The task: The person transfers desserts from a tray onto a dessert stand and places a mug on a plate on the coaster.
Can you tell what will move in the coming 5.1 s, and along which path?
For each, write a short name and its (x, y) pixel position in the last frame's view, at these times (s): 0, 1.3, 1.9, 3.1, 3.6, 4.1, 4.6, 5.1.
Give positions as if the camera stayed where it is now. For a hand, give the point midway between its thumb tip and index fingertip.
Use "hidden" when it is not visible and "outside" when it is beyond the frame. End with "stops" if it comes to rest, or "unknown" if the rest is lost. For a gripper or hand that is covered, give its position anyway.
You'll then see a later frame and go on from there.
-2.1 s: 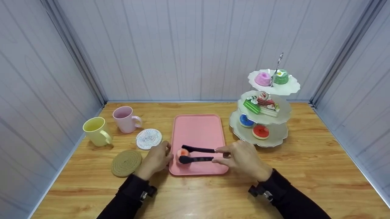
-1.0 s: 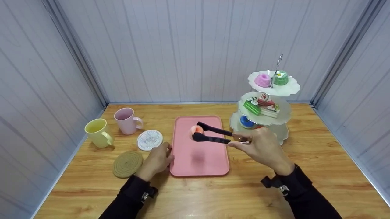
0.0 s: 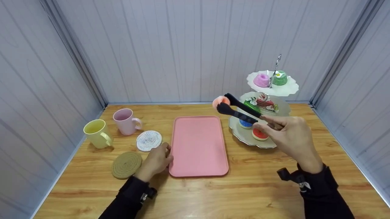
small orange bundt cake: (221, 103) (273, 78) (278, 81) (277, 85) stops
black-tipped metal tongs: (247, 113) (297, 96) (301, 98) (300, 98) (302, 97) (294, 95) (277, 98) (259, 104)
right hand: (257, 121) (303, 106) (308, 107) (306, 107) (310, 107) (302, 106) (285, 108) (267, 113)

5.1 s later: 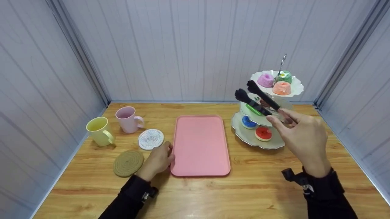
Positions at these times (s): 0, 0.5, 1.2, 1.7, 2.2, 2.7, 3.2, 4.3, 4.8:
black-tipped metal tongs: (263, 104) (249, 113) (232, 125) (224, 134) (219, 141) (216, 143) (213, 142) (209, 142) (209, 142)
right hand: (271, 114) (256, 119) (238, 129) (230, 140) (224, 144) (222, 149) stops

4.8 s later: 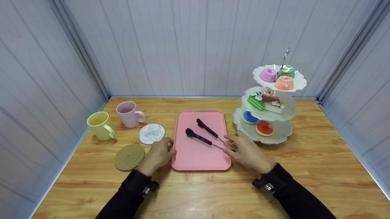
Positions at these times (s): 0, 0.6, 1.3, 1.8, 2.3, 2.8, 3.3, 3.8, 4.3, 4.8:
round tan woven coaster: (130, 157) (130, 157) (130, 157) (130, 156) (130, 154) (132, 155) (140, 160) (148, 165) (157, 171) (167, 175)
left hand: (173, 145) (175, 142) (170, 142) (147, 142) (135, 148) (138, 149) (144, 151) (149, 156) (157, 161) (162, 166)
right hand: (222, 142) (224, 140) (224, 138) (223, 141) (217, 147) (212, 153) (204, 154) (194, 160) (186, 167) (181, 177)

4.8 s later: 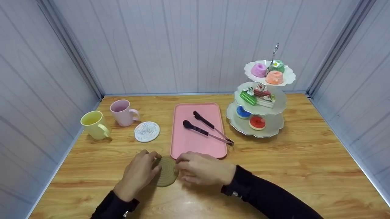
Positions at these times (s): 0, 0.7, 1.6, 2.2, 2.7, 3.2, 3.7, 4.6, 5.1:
round tan woven coaster: (163, 171) (173, 176) (192, 178) (204, 177) (213, 175) (222, 174) (225, 174) (245, 163) (253, 159)
left hand: (158, 162) (163, 168) (181, 174) (195, 178) (204, 177) (212, 175) (211, 173) (198, 158) (183, 147)
right hand: (177, 173) (180, 181) (196, 179) (207, 176) (213, 174) (218, 174) (223, 174) (242, 163) (250, 158)

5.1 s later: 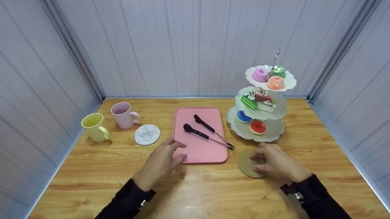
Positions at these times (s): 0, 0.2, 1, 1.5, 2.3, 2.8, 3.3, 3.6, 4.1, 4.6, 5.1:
round tan woven coaster: (253, 164) (256, 163) (267, 159) (274, 159) (281, 155) stops
left hand: (184, 150) (177, 147) (156, 137) (142, 131) (118, 128) (107, 123) (91, 123) (84, 125) (87, 126) (90, 126) (93, 125)
right hand: (250, 163) (253, 162) (263, 158) (270, 155) (277, 152) (276, 150) (271, 142) (267, 140) (258, 139) (253, 137) (248, 135)

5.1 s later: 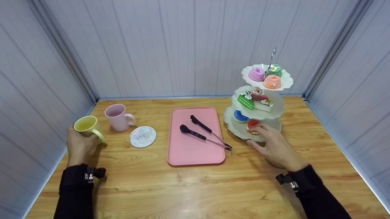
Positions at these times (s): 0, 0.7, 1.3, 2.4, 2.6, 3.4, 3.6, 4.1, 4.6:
yellow mug: (88, 129) (89, 129) (93, 130) (111, 120) (115, 119) (137, 120) (142, 122) (153, 124) (162, 128)
left hand: (87, 129) (90, 130) (92, 130) (110, 118) (115, 116) (136, 119) (141, 121) (151, 125) (161, 127)
right hand: (246, 135) (238, 134) (234, 132) (220, 132) (216, 133) (202, 137) (200, 138) (193, 140) (186, 142)

